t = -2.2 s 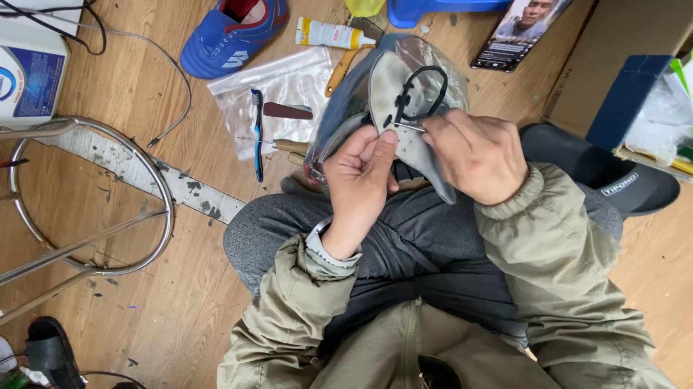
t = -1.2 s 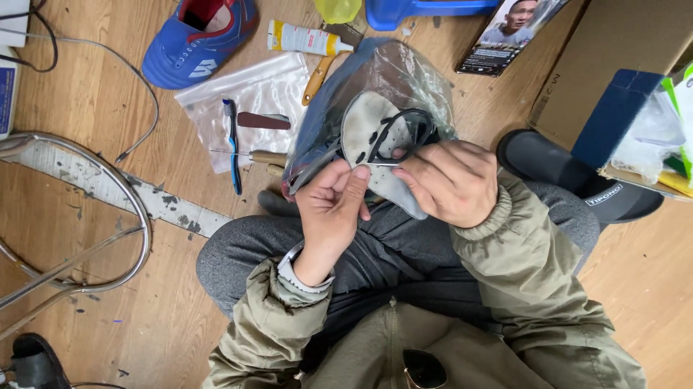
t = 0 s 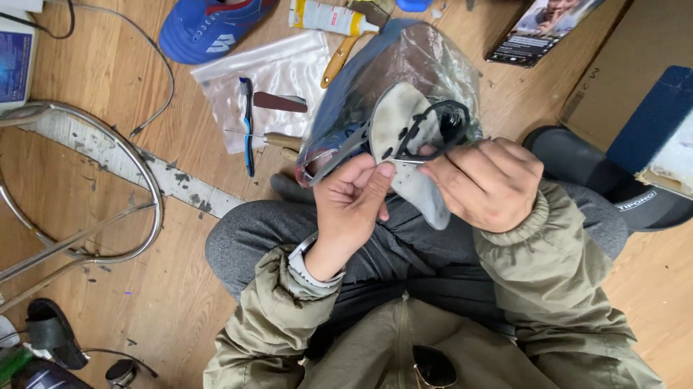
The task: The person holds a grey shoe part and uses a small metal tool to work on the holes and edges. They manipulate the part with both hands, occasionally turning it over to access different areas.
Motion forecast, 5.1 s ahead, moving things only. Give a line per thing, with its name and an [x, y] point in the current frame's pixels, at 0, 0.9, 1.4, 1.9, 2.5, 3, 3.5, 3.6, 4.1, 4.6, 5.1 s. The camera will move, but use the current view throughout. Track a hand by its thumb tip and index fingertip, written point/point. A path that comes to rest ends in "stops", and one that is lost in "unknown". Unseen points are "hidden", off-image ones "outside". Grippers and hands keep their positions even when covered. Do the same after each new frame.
grey shoe part with black cord: [404, 145] [412, 159] [411, 152] [408, 152] [406, 151] [411, 155] [413, 164] [411, 153] [413, 160] [412, 161] [408, 149]
right hand: [433, 168]/[428, 156] [441, 164]/[432, 157] [451, 168]/[429, 158] [439, 161]/[425, 161] [433, 163]/[427, 164] [430, 166]/[421, 161] [439, 166]/[429, 163] [432, 164]/[423, 162] [437, 164]/[430, 159] [435, 165]/[436, 159] [438, 154]/[426, 156]

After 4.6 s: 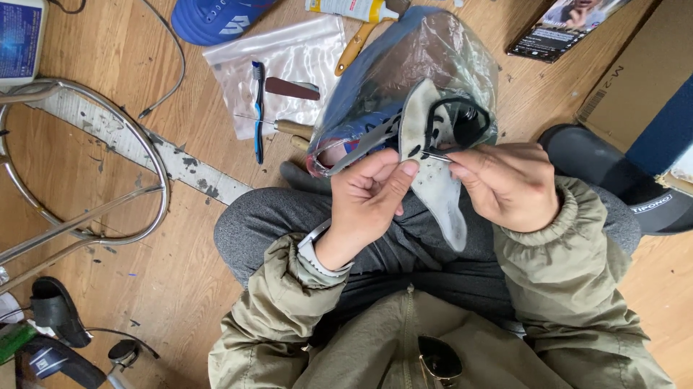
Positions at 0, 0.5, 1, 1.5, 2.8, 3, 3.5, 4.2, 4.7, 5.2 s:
grey shoe part with black cord: [428, 156] [425, 143] [425, 141] [424, 145] [425, 139] [427, 139] [430, 139] [424, 152] stops
right hand: [451, 161]/[454, 155] [456, 150]/[444, 151] [460, 156]/[445, 153] [455, 157]/[447, 152] [449, 156]/[436, 151] [449, 146]/[441, 149] [463, 157]/[438, 149] [452, 153]/[443, 147] [456, 155]/[447, 152] [454, 159]/[444, 150]

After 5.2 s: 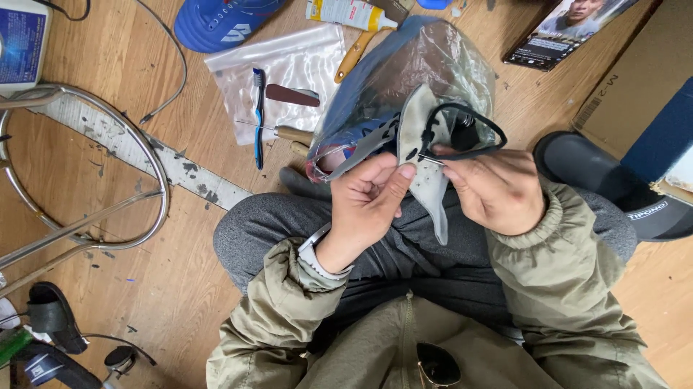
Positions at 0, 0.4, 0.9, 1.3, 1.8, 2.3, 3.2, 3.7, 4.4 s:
grey shoe part with black cord: [422, 153] [420, 164] [424, 154] [421, 142] [422, 170] [420, 143] [418, 162] [421, 144] [413, 138]
small metal tool: [433, 161] [434, 160] [433, 160] [433, 158] [431, 157] [428, 152] [429, 157] [432, 157] [417, 154]
left hand: [406, 171]/[408, 166] [406, 170]/[405, 167] [407, 168]/[408, 163] [403, 162]/[404, 154] [405, 166]/[406, 158] [401, 163]/[402, 155] [406, 165]/[407, 158] [404, 164]/[405, 153] [398, 162]/[397, 155]
right hand: [451, 164]/[441, 156] [451, 166]/[439, 158] [447, 168]/[442, 156] [444, 160]/[440, 148] [446, 162]/[443, 182] [440, 156]/[443, 151] [445, 160]/[443, 180] [440, 161]/[445, 152] [432, 160]/[429, 147]

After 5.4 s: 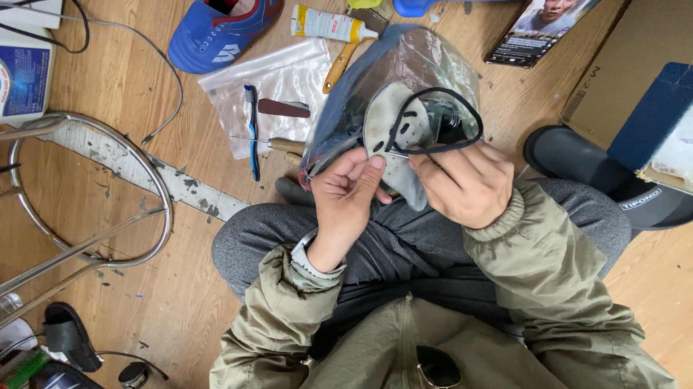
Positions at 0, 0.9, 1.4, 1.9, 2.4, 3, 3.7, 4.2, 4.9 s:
grey shoe part with black cord: [394, 138] [396, 167] [383, 138] [381, 133] [377, 135] [381, 128] [384, 128] stops
left hand: [379, 162]/[381, 157] [380, 161]/[383, 154] [365, 154]/[340, 131] [368, 155]/[367, 138] [367, 155]/[363, 135] [372, 156]/[371, 134] [379, 158]/[375, 136] stops
right hand: [417, 160]/[415, 159] [421, 160]/[411, 160] [416, 165]/[405, 156] [409, 170]/[400, 163] [411, 169]/[403, 163] [412, 159]/[406, 151] [408, 156]/[404, 149] [411, 155]/[401, 154] [406, 156]/[397, 151]

